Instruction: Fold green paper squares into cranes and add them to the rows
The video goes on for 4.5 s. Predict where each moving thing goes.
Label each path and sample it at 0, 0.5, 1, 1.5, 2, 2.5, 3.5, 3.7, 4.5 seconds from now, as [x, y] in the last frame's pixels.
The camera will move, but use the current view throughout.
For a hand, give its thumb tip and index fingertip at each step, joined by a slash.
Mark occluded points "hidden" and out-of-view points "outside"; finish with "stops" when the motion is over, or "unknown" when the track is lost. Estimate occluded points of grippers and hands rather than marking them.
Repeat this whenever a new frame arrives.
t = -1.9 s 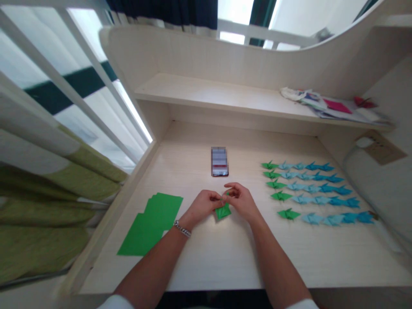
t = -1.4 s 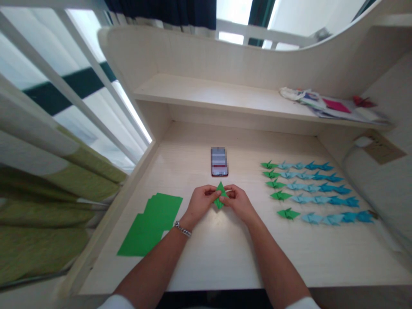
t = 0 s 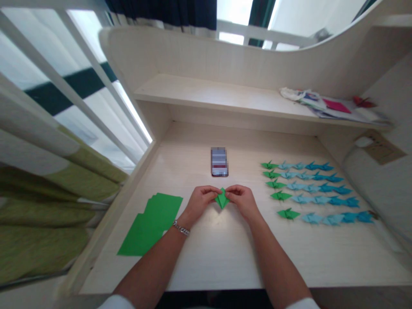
partly folded green paper crane: [222, 199] [222, 190] [225, 193] [223, 193] [221, 188] stops

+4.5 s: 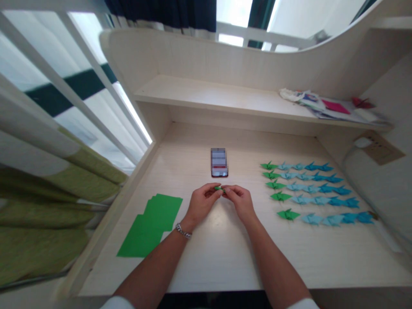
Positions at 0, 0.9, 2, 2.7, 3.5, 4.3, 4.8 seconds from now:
partly folded green paper crane: [219, 188] [221, 189] [220, 188] [221, 189] [217, 197] [218, 195] [226, 193]

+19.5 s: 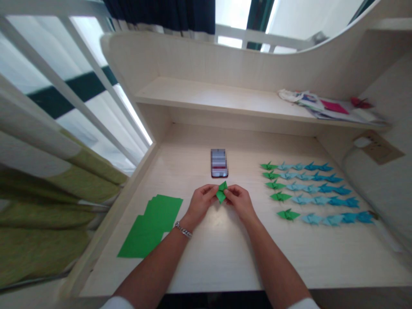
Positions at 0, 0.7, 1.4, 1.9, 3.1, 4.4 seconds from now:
partly folded green paper crane: [221, 192] [225, 193] [224, 196] [223, 199] [223, 196] [223, 206]
left hand: [218, 188]/[222, 188] [222, 192]/[224, 192] [224, 197]/[223, 194] [224, 198]/[223, 196] [223, 195]/[222, 196] [226, 201]/[224, 205]

